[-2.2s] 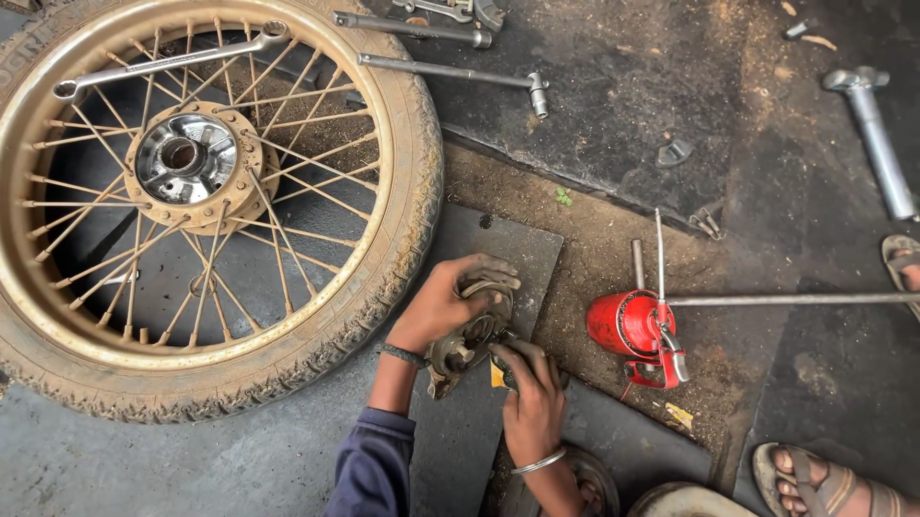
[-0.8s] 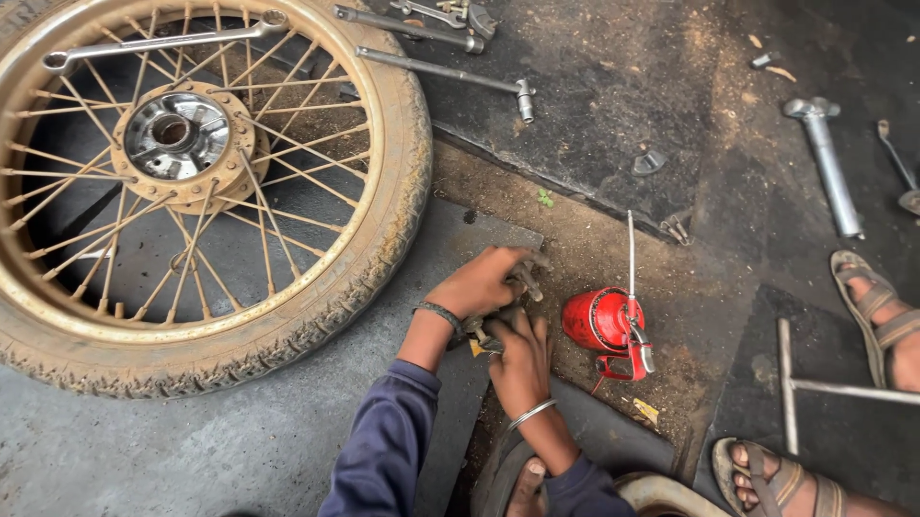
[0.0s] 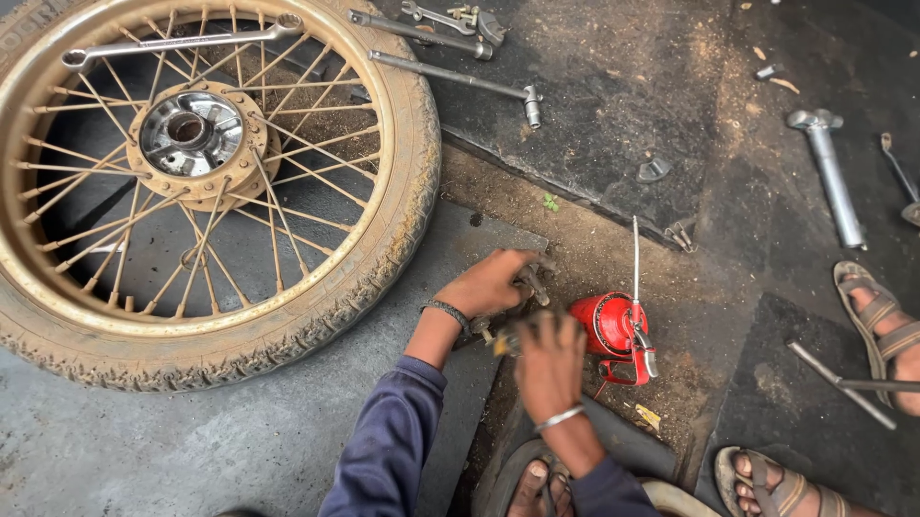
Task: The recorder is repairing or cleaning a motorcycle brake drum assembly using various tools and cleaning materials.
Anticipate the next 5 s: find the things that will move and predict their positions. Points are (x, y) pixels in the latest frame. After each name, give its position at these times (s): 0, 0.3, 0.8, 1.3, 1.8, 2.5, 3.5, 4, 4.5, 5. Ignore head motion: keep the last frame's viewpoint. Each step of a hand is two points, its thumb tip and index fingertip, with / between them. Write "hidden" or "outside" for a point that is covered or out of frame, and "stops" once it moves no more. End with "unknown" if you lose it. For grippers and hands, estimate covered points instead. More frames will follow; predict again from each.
drum brake backing plate with lever arm: (499, 309) (495, 308) (500, 316) (500, 318) (501, 329) (501, 329) (488, 323) stops
worn grey and yellow sandpaper piece: (505, 343) (511, 368) (493, 360) (515, 363) (542, 360) (550, 352) (505, 370) (484, 360) (516, 379) (484, 380)
left hand: (523, 293)/(553, 264) (523, 288)/(547, 257) (521, 292)/(554, 267) (529, 293)/(553, 266) (560, 324)/(561, 307) (549, 308)/(556, 292) (529, 310)/(531, 273) (536, 307)/(544, 278) (534, 303)/(537, 272) (518, 301)/(542, 275)
right hand: (526, 357)/(520, 321) (515, 362)/(533, 345) (492, 374)/(503, 352) (491, 358)/(513, 352) (589, 330)/(541, 321) (579, 334)/(543, 324) (504, 380)/(507, 354) (491, 372)/(483, 345) (513, 351)/(488, 351) (491, 363)/(483, 348)

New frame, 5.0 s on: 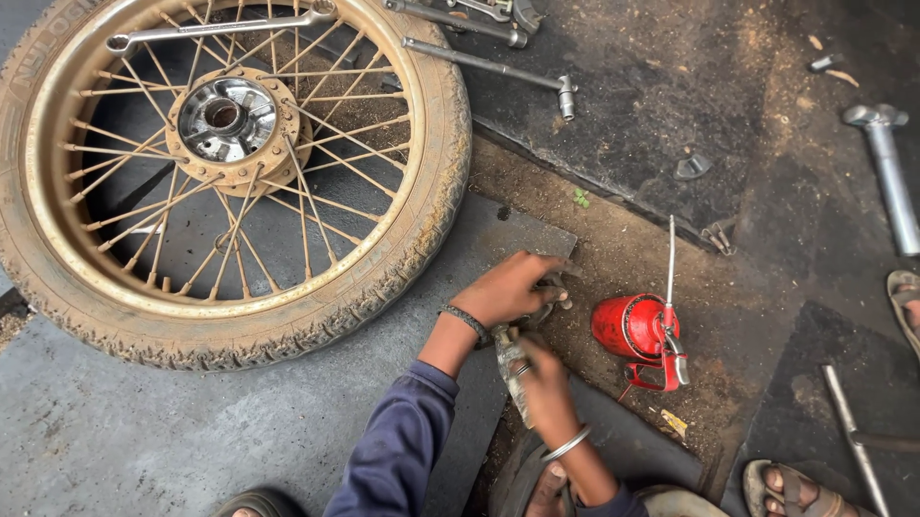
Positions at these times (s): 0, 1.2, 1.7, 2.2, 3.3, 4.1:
drum brake backing plate with lever arm: (523, 313) (527, 313) (526, 311) (546, 241) (512, 279) (517, 290)
worn grey and yellow sandpaper piece: (515, 373) (530, 339) (527, 373) (555, 441) (604, 432) (670, 154)
left hand: (554, 295)/(580, 269) (554, 283)/(579, 250) (566, 308)/(548, 285) (557, 278)/(579, 244) (549, 293)/(533, 256) (549, 313)/(543, 280)
right hand: (523, 356)/(515, 340) (542, 372)/(540, 338) (536, 383)/(537, 355) (562, 446)/(551, 423) (598, 437)/(603, 428) (653, 151)/(690, 133)

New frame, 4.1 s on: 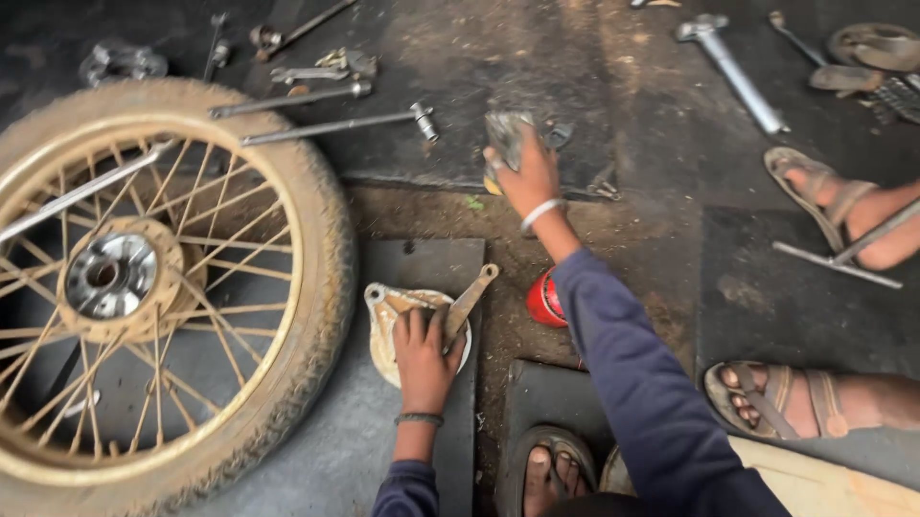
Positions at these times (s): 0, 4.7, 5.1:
drum brake backing plate with lever arm: (420, 327) (478, 309) (483, 322)
left hand: (462, 335)/(443, 307) (451, 298)/(442, 298) (459, 304)/(445, 299)

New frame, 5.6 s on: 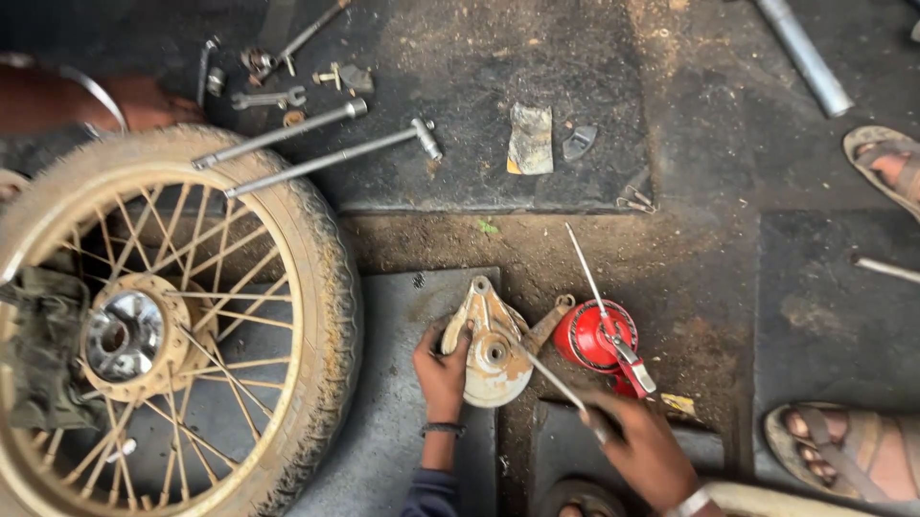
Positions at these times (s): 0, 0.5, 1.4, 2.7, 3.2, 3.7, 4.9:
long screwdriver with green handle: (575, 401) (512, 381) (561, 388) (582, 398) (591, 359) (584, 312) (575, 289)
right hand: (586, 419)/(574, 386) (517, 403)/(518, 373) (579, 420)/(570, 386) (591, 423)/(578, 390) (575, 366)/(550, 329) (522, 309)/(514, 290) (519, 301)/(492, 290)

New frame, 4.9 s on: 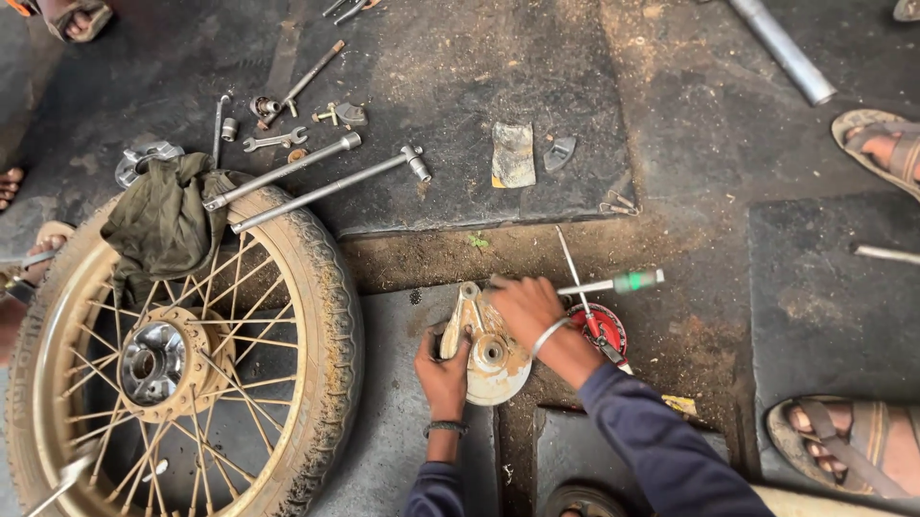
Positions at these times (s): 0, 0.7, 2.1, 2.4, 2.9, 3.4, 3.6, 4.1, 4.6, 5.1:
drum brake backing plate with lever arm: (489, 349) (489, 346) (485, 338) (490, 339) (489, 338) (489, 339) (489, 338) (491, 339) (481, 351) (429, 366)
long screwdriver with green handle: (568, 292) (578, 305) (578, 296) (574, 283) (556, 261) (578, 286) (585, 285) (567, 276) (604, 287) (556, 345)
left hand: (467, 335)/(454, 325) (469, 332)/(451, 322) (463, 325)/(442, 318) (467, 326)/(451, 321) (467, 327)/(452, 323) (467, 325)/(453, 321) (465, 327)/(443, 318) (472, 325)/(453, 314) (472, 313)/(455, 305) (430, 328)/(408, 307)
right hand: (515, 309)/(488, 301) (519, 322)/(495, 321) (520, 319)/(506, 313) (514, 313)/(504, 304) (509, 312)/(499, 306) (520, 324)/(508, 315) (524, 321)/(516, 312) (511, 305)/(501, 293) (528, 317)/(508, 300) (492, 359)/(466, 334)

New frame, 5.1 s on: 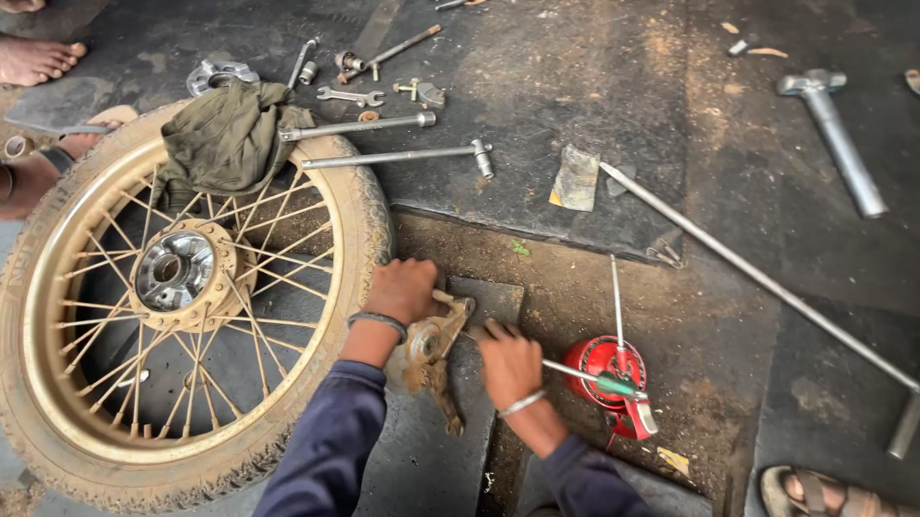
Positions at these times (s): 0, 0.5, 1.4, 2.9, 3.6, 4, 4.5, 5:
long screwdriver with green handle: (558, 366) (549, 366) (554, 355) (551, 373) (544, 394) (543, 399) (541, 390) (549, 377)
right hand: (492, 361)/(475, 329) (487, 354)/(470, 328) (494, 352)/(474, 332) (486, 373)/(469, 353) (478, 388)/(461, 361) (477, 382)/(458, 361) (474, 377)/(454, 354) (484, 362)/(471, 339)

